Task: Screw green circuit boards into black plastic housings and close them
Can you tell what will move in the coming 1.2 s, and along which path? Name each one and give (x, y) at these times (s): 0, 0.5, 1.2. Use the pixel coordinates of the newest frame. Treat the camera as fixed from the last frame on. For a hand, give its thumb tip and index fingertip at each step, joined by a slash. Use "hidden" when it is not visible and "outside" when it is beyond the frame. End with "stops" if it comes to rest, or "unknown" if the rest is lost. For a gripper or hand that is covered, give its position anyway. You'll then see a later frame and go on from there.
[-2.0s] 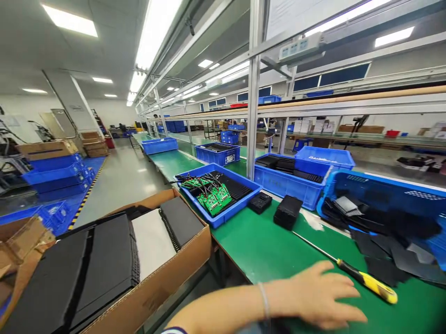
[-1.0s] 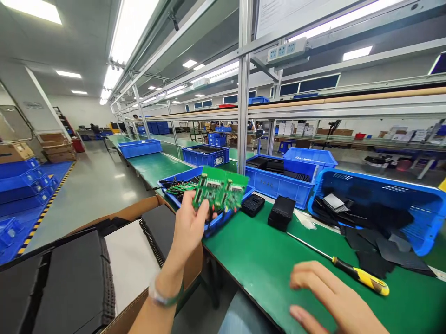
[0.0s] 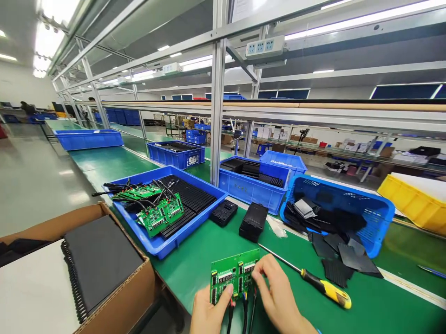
green circuit board with black cables: (235, 276) (230, 270) (225, 267)
left hand: (233, 283)/(232, 303) (227, 275)/(229, 275) (229, 275)/(231, 278)
right hand: (254, 270)/(254, 282) (272, 237)/(270, 239) (244, 267)/(242, 270)

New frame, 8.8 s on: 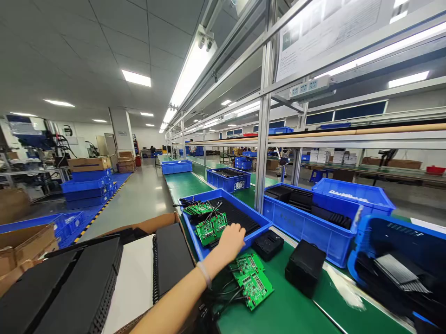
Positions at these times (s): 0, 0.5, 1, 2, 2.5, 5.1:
green circuit board with black cables: (211, 227) (221, 204) (283, 330) outside outside hidden
left hand: (246, 243)/(243, 236) (218, 209)/(215, 207) (274, 326)/(275, 323) outside outside (269, 262)/(281, 259)

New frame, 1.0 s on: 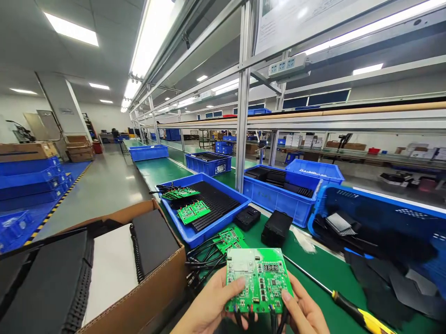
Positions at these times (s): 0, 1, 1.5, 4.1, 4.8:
green circuit board with black cables: (256, 278) (262, 285) (268, 288) hidden outside
left hand: (250, 276)/(251, 275) (263, 290)/(260, 301) (271, 302)/(268, 312) (247, 231)/(257, 228) outside/(307, 322)
right hand: (281, 290)/(276, 270) (279, 281)/(281, 295) (273, 288)/(272, 295) unknown

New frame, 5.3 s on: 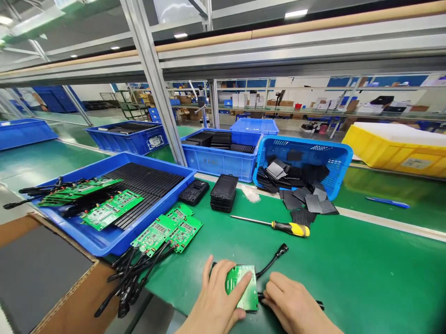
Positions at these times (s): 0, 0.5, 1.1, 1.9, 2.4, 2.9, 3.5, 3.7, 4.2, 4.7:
left hand: (238, 301)/(250, 274) (242, 325)/(249, 277) (239, 309)/(247, 276) (229, 305)/(250, 279) (234, 313)/(249, 279) (238, 309)/(249, 279) (240, 305)/(251, 280) (241, 304)/(250, 285) (239, 328)/(250, 288) (248, 327)/(251, 289)
right hand: (264, 293)/(269, 305) (267, 286)/(260, 276) (265, 279)/(258, 278) (264, 293)/(266, 303) (264, 289)/(265, 301) (260, 277)/(263, 284) (261, 287)/(257, 279) (270, 298)/(255, 290) (271, 291)/(257, 290) (269, 286)/(257, 290)

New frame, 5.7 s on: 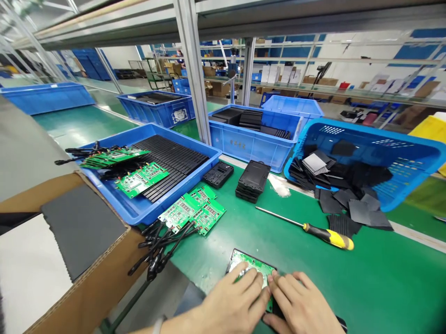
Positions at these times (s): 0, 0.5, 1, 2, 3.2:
green circuit board with black cables: (252, 273) (252, 272) (251, 268) (242, 263) (257, 282)
black plastic housing base: (249, 274) (249, 276) (249, 272) (239, 268) (255, 287)
yellow and black screwdriver: (307, 227) (305, 227) (324, 226) (277, 243) (341, 307)
left hand: (264, 308)/(270, 287) (267, 303)/(269, 293) (265, 303)/(268, 292) (266, 294)/(267, 291) (257, 311)/(269, 269)
right hand: (270, 312)/(268, 289) (309, 236)/(303, 227) (301, 249)/(307, 245) (241, 241)/(243, 250) (290, 298)/(294, 311)

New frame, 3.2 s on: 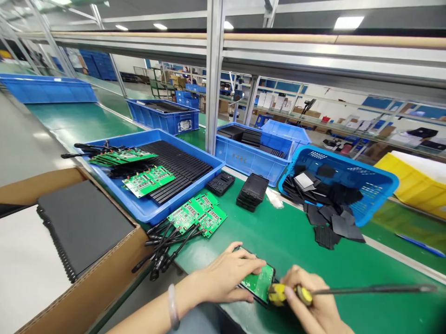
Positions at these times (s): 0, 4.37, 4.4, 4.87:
black plastic housing base: (256, 283) (289, 316) (289, 316) (283, 314)
yellow and black screwdriver: (328, 292) (340, 248) stops
left hand: (258, 304)/(268, 266) outside/(288, 303) (292, 333)/(287, 303) (282, 328)/(279, 295)
right hand: (289, 285)/(292, 296) outside/(301, 299) outside/(300, 303) (290, 329)/(281, 300)

